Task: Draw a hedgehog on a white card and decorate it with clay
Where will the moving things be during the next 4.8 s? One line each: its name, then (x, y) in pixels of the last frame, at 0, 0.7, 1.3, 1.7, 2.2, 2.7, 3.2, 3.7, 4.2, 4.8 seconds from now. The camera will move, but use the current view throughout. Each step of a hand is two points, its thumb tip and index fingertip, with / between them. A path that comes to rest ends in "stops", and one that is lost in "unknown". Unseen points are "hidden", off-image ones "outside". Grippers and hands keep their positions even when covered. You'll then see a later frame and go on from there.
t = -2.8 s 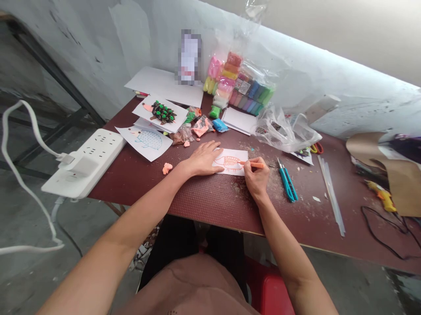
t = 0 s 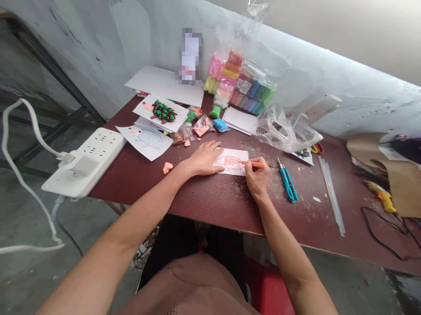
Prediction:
orange marker pen: (253, 164) (253, 164) (253, 164) (252, 165) (250, 166) (251, 165) (253, 165) (252, 165) (257, 164) (243, 167)
right hand: (248, 162)/(248, 166) (248, 162)/(247, 167) (247, 162)/(247, 169) (247, 163)/(246, 168) (245, 163)/(245, 170) (245, 163)/(245, 170) (247, 163)/(247, 169) (247, 163)/(246, 170) (253, 161)/(252, 167) (237, 164)/(237, 170)

